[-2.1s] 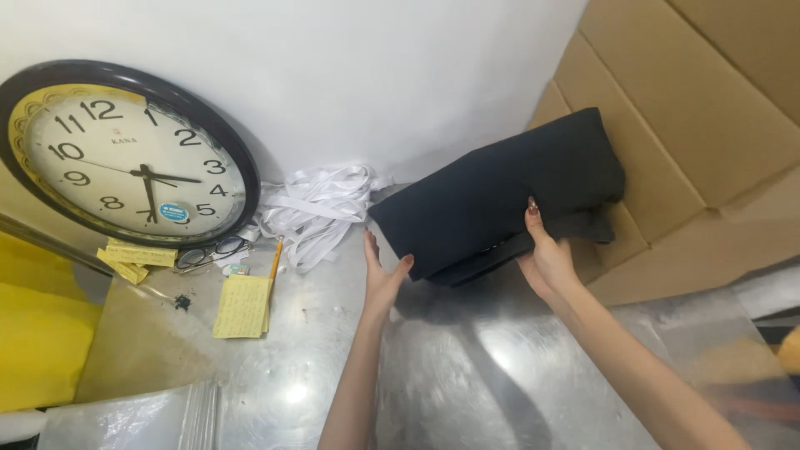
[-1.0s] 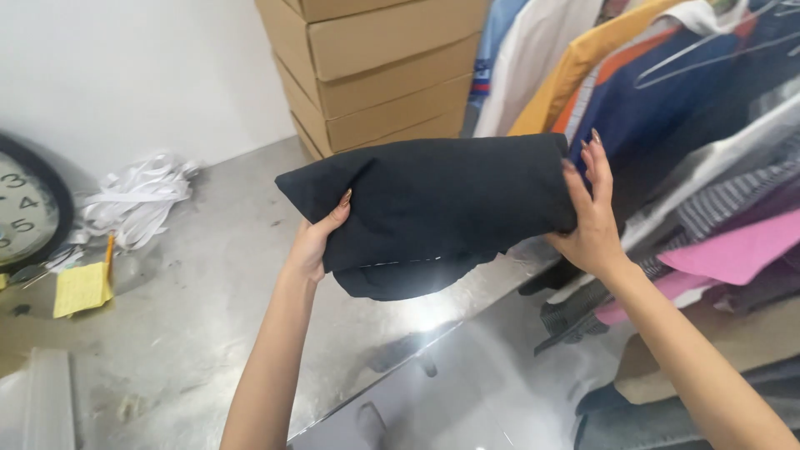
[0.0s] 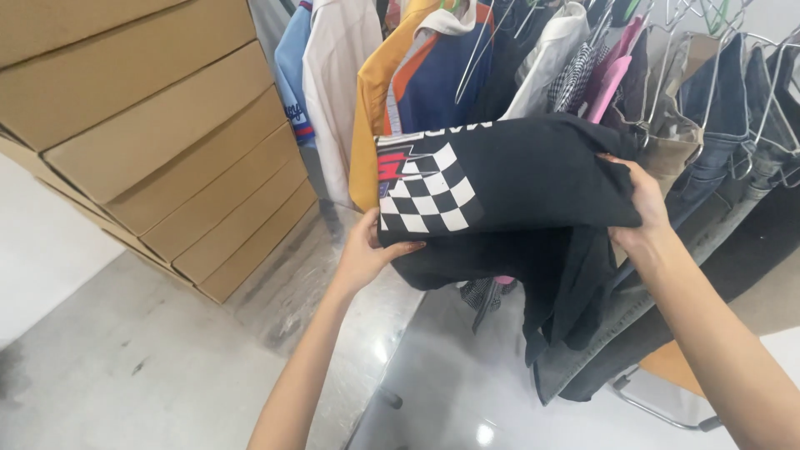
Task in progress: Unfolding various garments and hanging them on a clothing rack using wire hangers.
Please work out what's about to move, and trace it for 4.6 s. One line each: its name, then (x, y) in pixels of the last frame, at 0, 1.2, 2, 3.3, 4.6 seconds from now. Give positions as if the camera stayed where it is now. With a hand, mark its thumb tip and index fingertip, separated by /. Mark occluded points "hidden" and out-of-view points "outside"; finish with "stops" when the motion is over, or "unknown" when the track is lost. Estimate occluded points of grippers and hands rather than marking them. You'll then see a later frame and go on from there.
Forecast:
black and green racing shirt: (512, 206) (536, 227) (561, 258) (567, 270) (574, 310)
left hand: (418, 245)/(401, 203) (486, 161)/(483, 163) (535, 233)/(526, 147) (538, 173)/(546, 197) (498, 199)/(498, 186)
right hand: (607, 160)/(600, 158) (602, 231)/(670, 165) (624, 209)/(609, 196) (652, 220)/(631, 218) (742, 250)/(720, 246)

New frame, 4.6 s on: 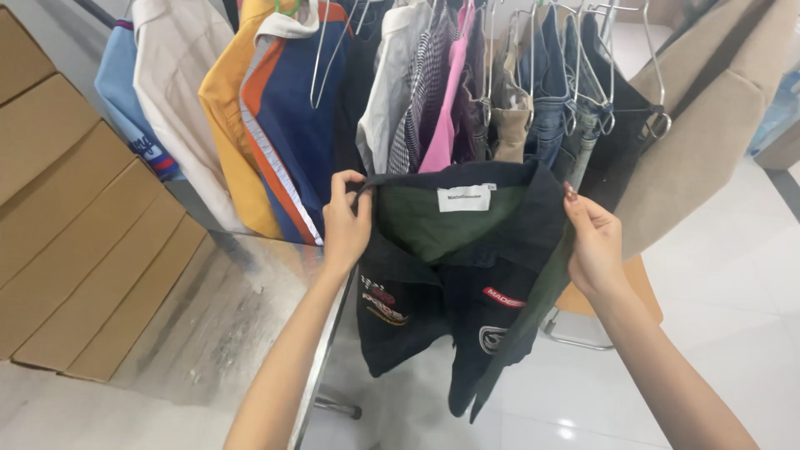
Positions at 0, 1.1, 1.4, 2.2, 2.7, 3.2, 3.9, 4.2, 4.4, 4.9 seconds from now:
black and green racing shirt: (456, 281) (318, 209) (323, 203) (346, 237) (394, 267) (410, 284) (372, 258) (366, 269) (390, 279) (425, 255)
silver wire hanger: (329, 53) (340, 46) (337, 15) (459, 119) (501, 229) (476, 213) (489, 186) (421, 183) (413, 197) (421, 177)
left hand: (364, 193)/(360, 180) (279, 116)/(286, 105) (284, 114)/(288, 103) (290, 122)/(287, 106) (408, 154)/(412, 141) (394, 140)/(411, 122) (352, 129)/(330, 135) (298, 139)/(278, 151) (305, 172)/(273, 186) (316, 179)/(299, 187)
right hand: (575, 193)/(559, 193) (320, 91)/(344, 74) (343, 66)/(331, 48) (545, 192)/(505, 165) (590, 296)/(549, 267) (554, 317)/(526, 298) (491, 280)/(482, 269) (527, 291)/(543, 263) (558, 256)/(574, 259) (560, 207)/(558, 155)

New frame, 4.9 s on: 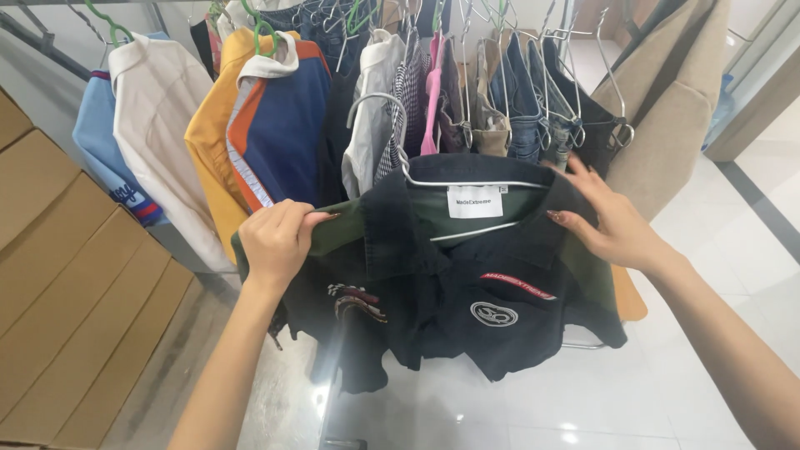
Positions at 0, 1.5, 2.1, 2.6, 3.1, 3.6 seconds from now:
black and green racing shirt: (438, 275) (448, 309) (343, 291) (322, 251) (317, 180) (323, 185)
silver wire hanger: (428, 200) (442, 236) (309, 163) (315, 92) (311, 32) (311, 40)
left hand: (324, 211)/(305, 220) (335, 213)/(345, 215) (257, 236)/(256, 218) (236, 228)/(239, 209) (248, 165)/(248, 148) (271, 180)/(273, 168)
right hand: (558, 216)/(551, 168) (553, 295)/(546, 306) (331, 249)/(321, 226) (298, 163)/(295, 153) (296, 104)/(301, 84) (301, 127)/(306, 107)

